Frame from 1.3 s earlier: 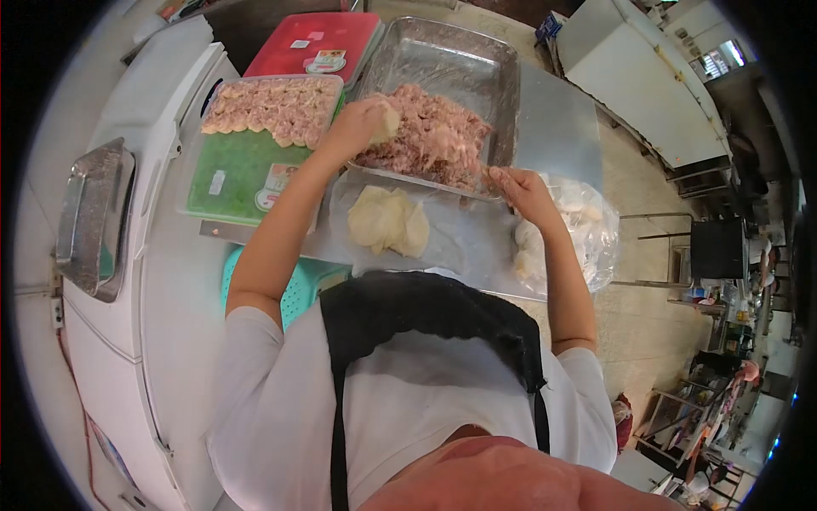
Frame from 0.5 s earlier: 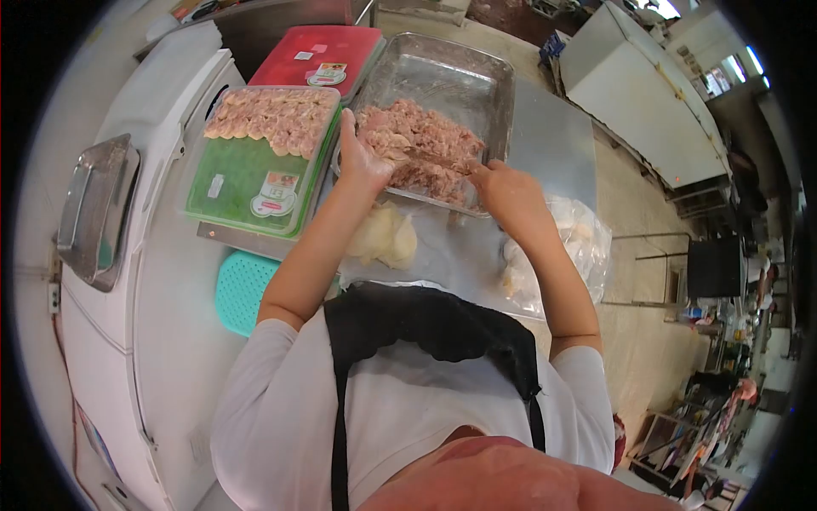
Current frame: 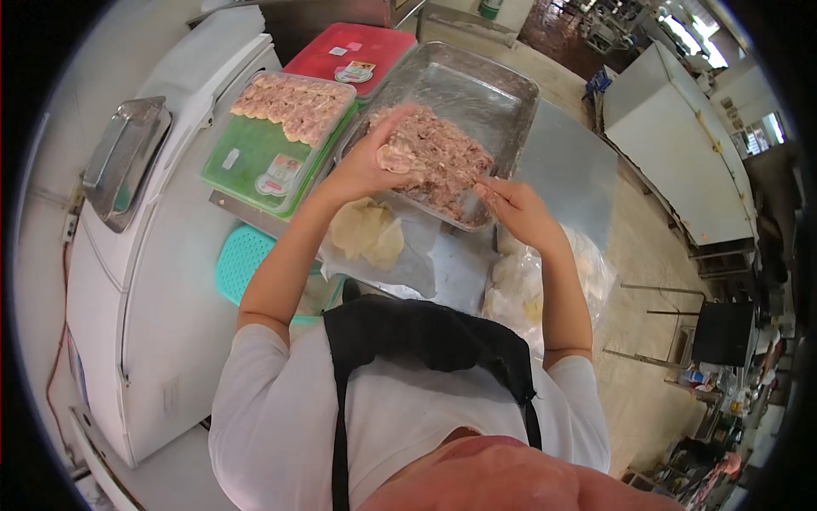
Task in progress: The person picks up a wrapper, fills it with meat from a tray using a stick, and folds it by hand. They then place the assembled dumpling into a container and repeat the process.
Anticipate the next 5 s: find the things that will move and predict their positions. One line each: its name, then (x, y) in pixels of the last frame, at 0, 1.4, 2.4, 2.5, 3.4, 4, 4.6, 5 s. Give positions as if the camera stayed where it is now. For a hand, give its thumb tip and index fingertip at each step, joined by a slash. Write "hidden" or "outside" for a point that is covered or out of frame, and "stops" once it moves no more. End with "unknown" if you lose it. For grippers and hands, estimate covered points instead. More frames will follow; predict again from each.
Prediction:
flat filling stick: (460, 178) (386, 166) (343, 166) (372, 180) (466, 199) (457, 207) (469, 200) (458, 205)
dumpling wrapper: (398, 157) (355, 139) (266, 124) (260, 123) (270, 120) (278, 128) stops
left hand: (414, 165)/(416, 115) (359, 160)/(369, 140) (252, 147)/(266, 119) (251, 140)/(257, 113) (274, 141)/(275, 115) (400, 225)/(388, 212) (395, 175)/(395, 165) (387, 248)/(394, 236)
right hand: (481, 192)/(478, 181) (409, 179)/(411, 166) (335, 173)/(352, 160) (366, 187)/(387, 177) (488, 211)/(501, 221) (471, 219)/(475, 220) (497, 208)/(499, 210) (476, 212)/(486, 215)

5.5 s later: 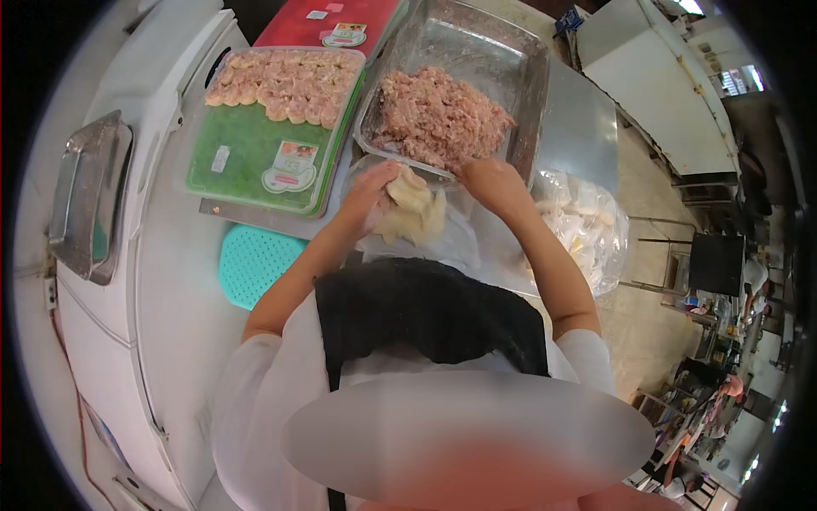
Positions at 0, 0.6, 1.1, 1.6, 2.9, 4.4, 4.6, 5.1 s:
flat filling stick: (460, 167) (476, 173) (483, 159) (493, 141) (491, 158) (471, 152) (490, 163) (491, 165)
dumpling wrapper: (406, 188) (405, 175) (363, 151) (414, 109) (469, 149) (373, 142) (263, 130) (249, 103)
left hand: (396, 170)/(408, 171) (403, 173)/(409, 165) (348, 158)/(341, 152) (404, 102)/(410, 94) (473, 168)/(483, 144) (396, 165)/(391, 131) (282, 144)/(270, 112) (268, 109)/(255, 78)
right hand: (464, 172)/(474, 179) (479, 172)/(469, 183) (453, 156)/(462, 160) (490, 137)/(482, 133) (525, 180)/(515, 161) (490, 173)/(489, 157) (491, 175)/(493, 161) (494, 176)/(497, 171)

